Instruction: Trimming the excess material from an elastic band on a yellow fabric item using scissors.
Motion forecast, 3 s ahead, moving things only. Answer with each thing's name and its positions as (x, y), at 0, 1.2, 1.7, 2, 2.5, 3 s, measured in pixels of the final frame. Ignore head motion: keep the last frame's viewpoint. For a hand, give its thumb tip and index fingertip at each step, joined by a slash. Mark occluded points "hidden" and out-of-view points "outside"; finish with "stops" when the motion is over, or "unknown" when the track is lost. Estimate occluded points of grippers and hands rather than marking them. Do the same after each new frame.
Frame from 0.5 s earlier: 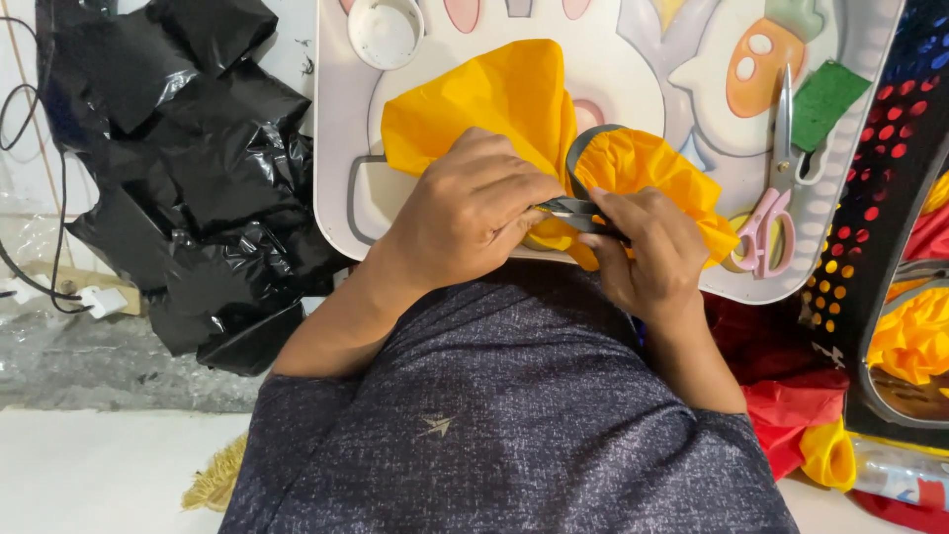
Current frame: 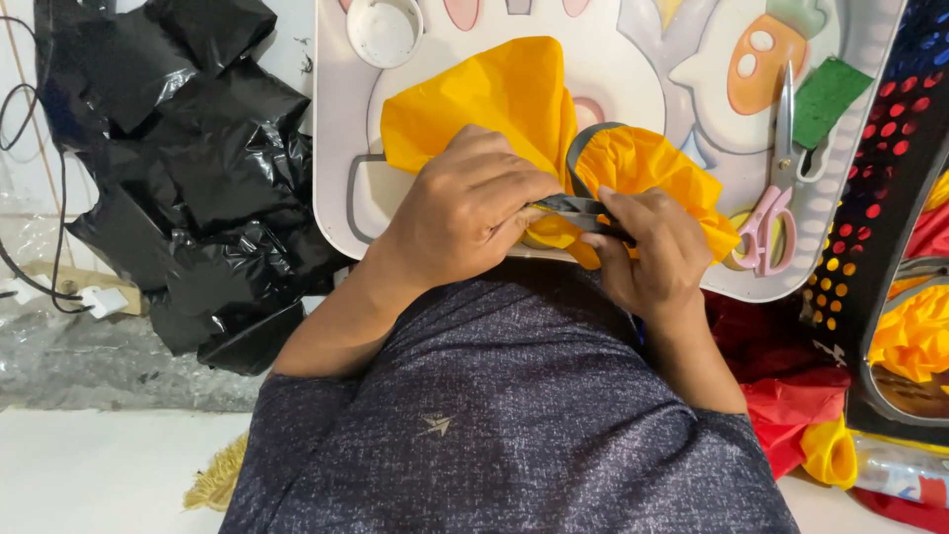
left hand: (549, 195)/(563, 191) (553, 201)/(562, 199) (554, 201)/(563, 196) (551, 200)/(560, 195) (555, 196)/(564, 191) (545, 215)/(557, 195)

